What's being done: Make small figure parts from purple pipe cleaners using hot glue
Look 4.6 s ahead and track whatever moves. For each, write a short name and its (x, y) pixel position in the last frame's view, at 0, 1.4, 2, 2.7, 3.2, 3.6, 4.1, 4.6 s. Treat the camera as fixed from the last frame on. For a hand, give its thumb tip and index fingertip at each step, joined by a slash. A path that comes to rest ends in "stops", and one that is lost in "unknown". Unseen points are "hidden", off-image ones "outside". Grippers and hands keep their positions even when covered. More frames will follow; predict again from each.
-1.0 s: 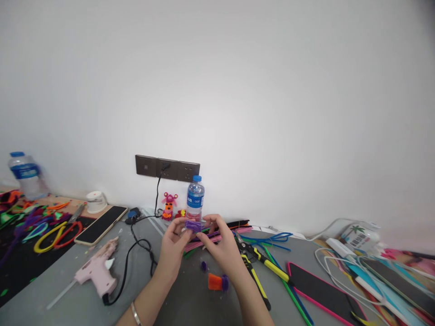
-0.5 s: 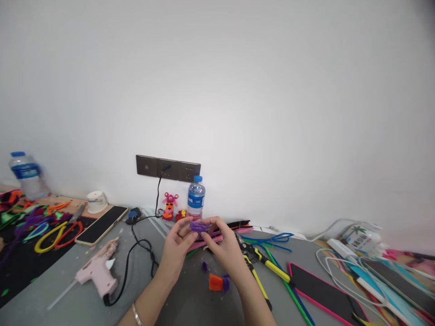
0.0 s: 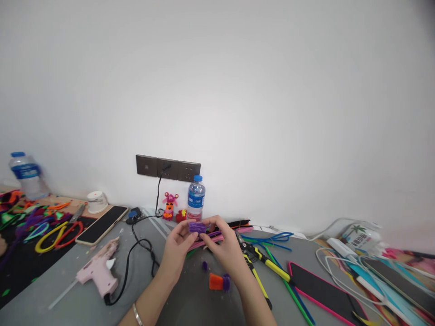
folded purple pipe cleaner piece: (198, 227) (198, 230) (202, 233) stops
left hand: (197, 231)/(195, 222) (200, 233)/(195, 225) (204, 238)/(200, 228) (205, 238)/(201, 229) (205, 239)/(201, 230) (204, 237)/(200, 230) (206, 240)/(203, 231) (208, 242)/(205, 234)
right hand: (202, 234)/(202, 225) (229, 241)/(225, 235) (215, 231)/(218, 231) (218, 232)/(225, 237) (217, 232)/(219, 229) (217, 231)/(220, 234) (214, 230)/(211, 229) (207, 236)/(205, 237)

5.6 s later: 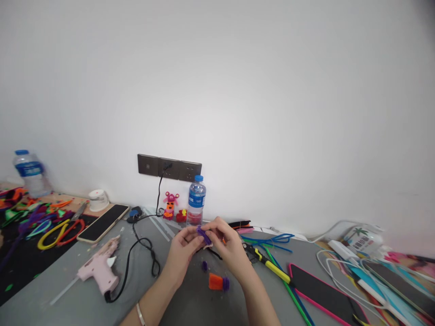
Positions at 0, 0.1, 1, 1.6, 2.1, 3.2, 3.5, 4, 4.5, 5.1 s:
folded purple pipe cleaner piece: (204, 235) (204, 235) (201, 232) (199, 227) (195, 224) (231, 217) (222, 219) (203, 231) (199, 229) (198, 231)
left hand: (203, 236)/(201, 231) (203, 235)/(201, 232) (202, 234)/(196, 231) (199, 232)/(196, 226) (195, 230)/(192, 224) (174, 217)/(180, 219) (190, 225)/(190, 225) (204, 239)/(200, 228) (199, 233)/(195, 229) (196, 232)/(193, 230)
right hand: (208, 230)/(200, 230) (207, 230)/(199, 231) (206, 229)/(202, 231) (204, 229)/(204, 234) (198, 235)/(194, 231) (231, 215)/(227, 214) (220, 218)/(220, 211) (199, 231)/(201, 222) (202, 228)/(202, 223) (204, 235)/(202, 233)

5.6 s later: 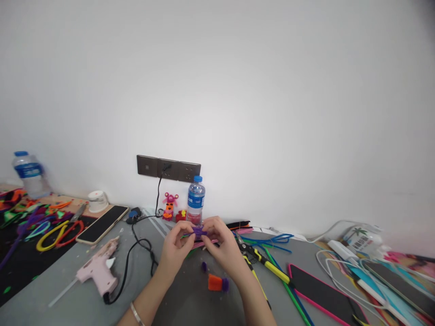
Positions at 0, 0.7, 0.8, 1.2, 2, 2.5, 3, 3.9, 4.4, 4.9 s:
folded purple pipe cleaner piece: (198, 232) (181, 218) (183, 218) (183, 218) (183, 218) (183, 219) (186, 221) (194, 227) (199, 231) (200, 234)
left hand: (194, 235)/(192, 235) (180, 220)/(172, 216) (180, 220)/(173, 216) (180, 221)/(174, 216) (180, 220)/(175, 217) (181, 221)/(177, 218) (184, 223)/(178, 219) (193, 229)/(188, 225) (194, 234)/(192, 228) (194, 236)/(196, 235)
right hand: (204, 237)/(203, 234) (221, 239)/(210, 225) (219, 242)/(206, 225) (213, 243)/(201, 229) (213, 243)/(207, 240) (208, 231)/(199, 230) (202, 237)/(190, 235) (201, 238)/(198, 222) (202, 237)/(202, 230) (204, 237)/(205, 235)

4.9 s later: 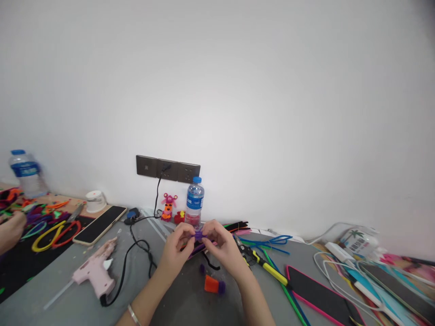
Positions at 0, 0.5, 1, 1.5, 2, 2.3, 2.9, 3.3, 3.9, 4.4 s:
right hand: (203, 238)/(204, 237) (205, 245)/(205, 242) (207, 243)/(205, 241) (209, 247)/(206, 243) (208, 247)/(206, 243) (208, 247)/(207, 243) (208, 245)/(207, 241) (206, 238)/(207, 231) stops

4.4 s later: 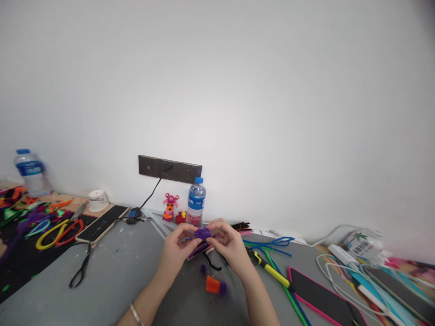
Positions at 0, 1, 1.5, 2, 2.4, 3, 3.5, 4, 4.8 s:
right hand: (207, 238)/(208, 231) (205, 240)/(208, 235) (206, 237)/(210, 228) (205, 237)/(210, 232) (205, 238)/(209, 233) (264, 242)/(273, 258) (271, 231)/(278, 251) (222, 226)/(222, 232) (203, 234)/(205, 233)

